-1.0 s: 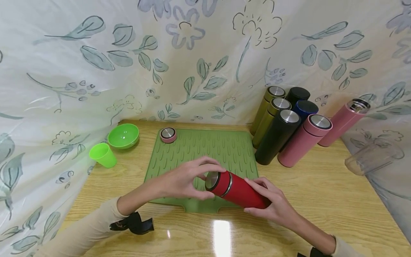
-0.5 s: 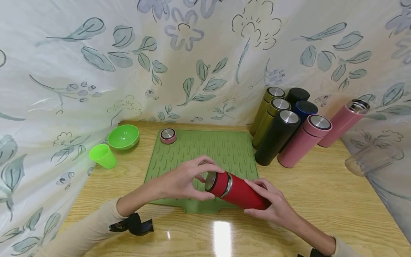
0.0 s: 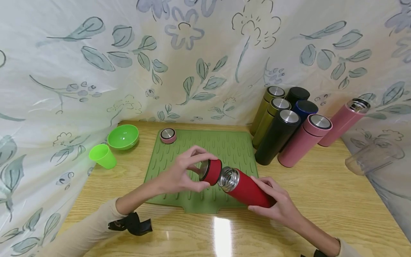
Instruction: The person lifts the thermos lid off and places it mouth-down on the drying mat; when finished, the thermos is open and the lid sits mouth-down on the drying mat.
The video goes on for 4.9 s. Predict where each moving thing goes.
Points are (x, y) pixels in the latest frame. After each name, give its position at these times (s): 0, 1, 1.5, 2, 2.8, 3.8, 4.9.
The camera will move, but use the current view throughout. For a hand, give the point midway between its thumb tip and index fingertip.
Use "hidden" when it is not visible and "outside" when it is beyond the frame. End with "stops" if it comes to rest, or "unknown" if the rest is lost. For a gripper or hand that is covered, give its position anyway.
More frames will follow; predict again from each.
red thermos body: (248, 190) (275, 180) (300, 171) (326, 163) (347, 147) (338, 124) (332, 113)
red thermos lid: (211, 171) (192, 141) (191, 135) stops
left hand: (215, 173) (197, 143) (196, 135) (196, 135) (193, 130) (179, 148) (182, 153)
right hand: (252, 194) (277, 177) (304, 173) (331, 164) (352, 146) (336, 124) (332, 120)

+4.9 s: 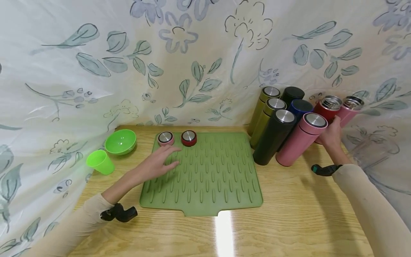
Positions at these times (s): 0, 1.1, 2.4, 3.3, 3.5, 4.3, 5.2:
red thermos body: (326, 112) (320, 120) stops
pink thermos body: (298, 143) (298, 145) (269, 181) (259, 207) (258, 207) (253, 202) (250, 197)
pink thermos lid: (314, 124) (314, 124) (244, 177) (230, 204) (229, 205) (224, 199) (220, 190)
left hand: (181, 157) (183, 156) (231, 187) (228, 210) (226, 210) (223, 208) (221, 199)
right hand: (328, 118) (304, 140) (268, 183) (254, 206) (253, 208) (250, 204) (247, 198)

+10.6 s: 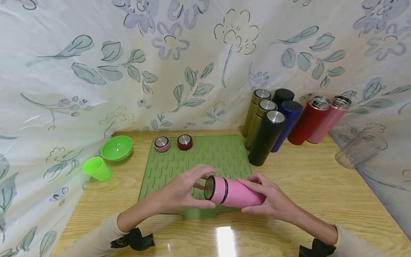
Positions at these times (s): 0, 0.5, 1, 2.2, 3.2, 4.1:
pink thermos body: (245, 194) (245, 192) (244, 192) (245, 188) (275, 172) (316, 147)
pink thermos lid: (216, 190) (216, 187) (214, 189) (211, 180) (209, 141) (210, 140)
left hand: (219, 192) (218, 186) (219, 191) (215, 181) (213, 141) (215, 139)
right hand: (241, 196) (241, 194) (240, 194) (244, 191) (277, 170) (323, 143)

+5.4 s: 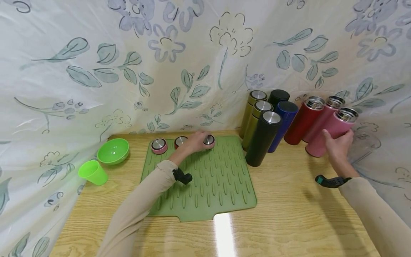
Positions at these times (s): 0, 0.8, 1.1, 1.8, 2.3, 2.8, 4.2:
black thermos body: (261, 143) (261, 143) (261, 143) (261, 143) (262, 145) (262, 148) (242, 194)
black thermos lid: (270, 121) (270, 121) (270, 121) (270, 121) (271, 121) (269, 123) (212, 187)
left hand: (214, 141) (214, 140) (215, 139) (217, 174) (215, 182) (215, 183) (212, 193)
right hand: (338, 127) (339, 126) (345, 124) (272, 144) (265, 143) (263, 147) (242, 198)

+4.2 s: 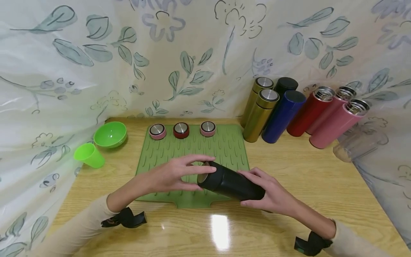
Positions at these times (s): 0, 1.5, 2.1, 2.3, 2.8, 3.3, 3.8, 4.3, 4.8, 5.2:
black thermos body: (241, 186) (235, 191) (236, 191) (235, 192) (235, 191) stops
black thermos lid: (210, 176) (204, 182) (204, 183) (202, 185) stops
left hand: (209, 183) (207, 185) (204, 188) (203, 188) (203, 188) (202, 189) (202, 190) (201, 188) stops
right hand: (240, 188) (235, 192) stops

